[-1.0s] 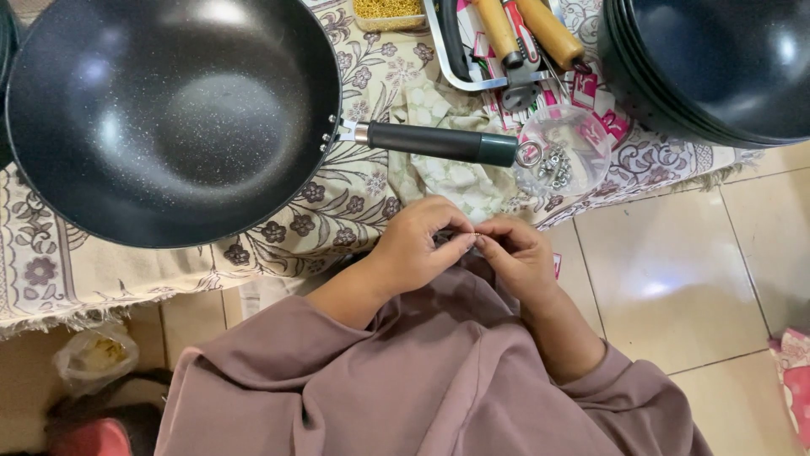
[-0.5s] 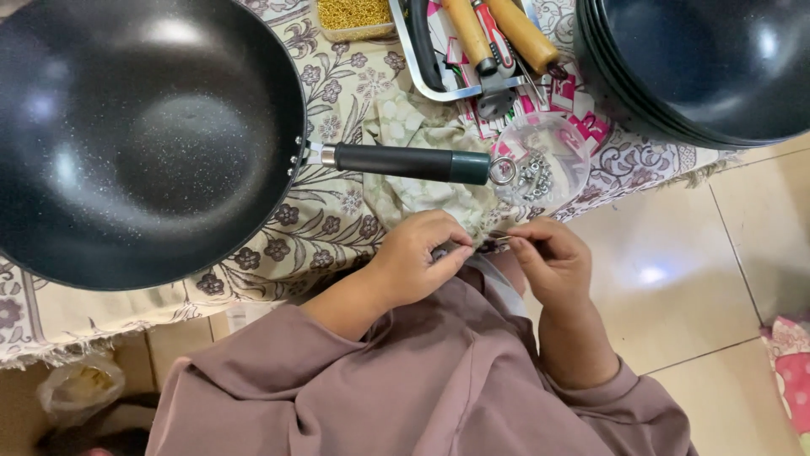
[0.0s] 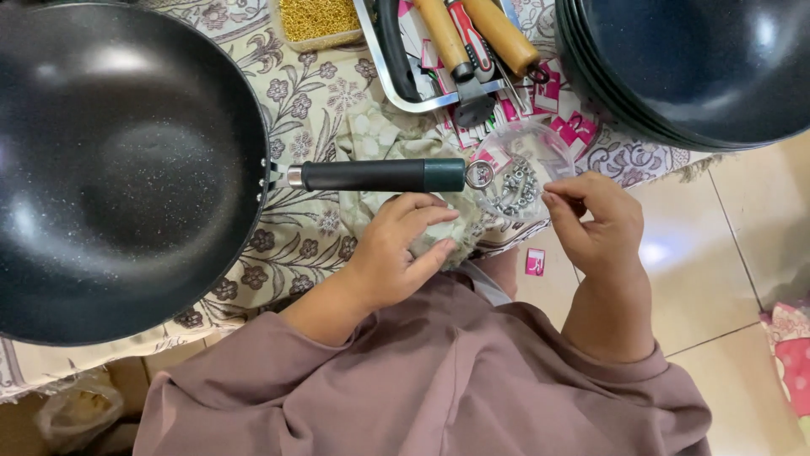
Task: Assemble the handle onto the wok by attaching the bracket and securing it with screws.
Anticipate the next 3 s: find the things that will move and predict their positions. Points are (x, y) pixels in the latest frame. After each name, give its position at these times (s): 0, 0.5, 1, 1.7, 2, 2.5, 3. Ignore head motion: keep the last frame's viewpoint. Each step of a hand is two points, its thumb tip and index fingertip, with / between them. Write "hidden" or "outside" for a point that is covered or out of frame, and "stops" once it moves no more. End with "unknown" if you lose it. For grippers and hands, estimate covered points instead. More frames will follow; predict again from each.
small thin metal screw: (543, 190) hidden hidden (526, 201) (492, 223) (451, 255) (446, 250)
left hand: (451, 240)/(456, 214) (452, 246)/(459, 229) (449, 246)/(455, 233) (449, 249)/(457, 238) (450, 254)/(455, 229) (450, 258)/(449, 252) (440, 250)/(436, 250)
right hand: (547, 192)/(547, 186) (506, 199)/(511, 200) (499, 190)/(499, 194) (539, 197)/(532, 194) (502, 226)/(496, 224) (458, 252)/(451, 255) (453, 251)/(448, 248)

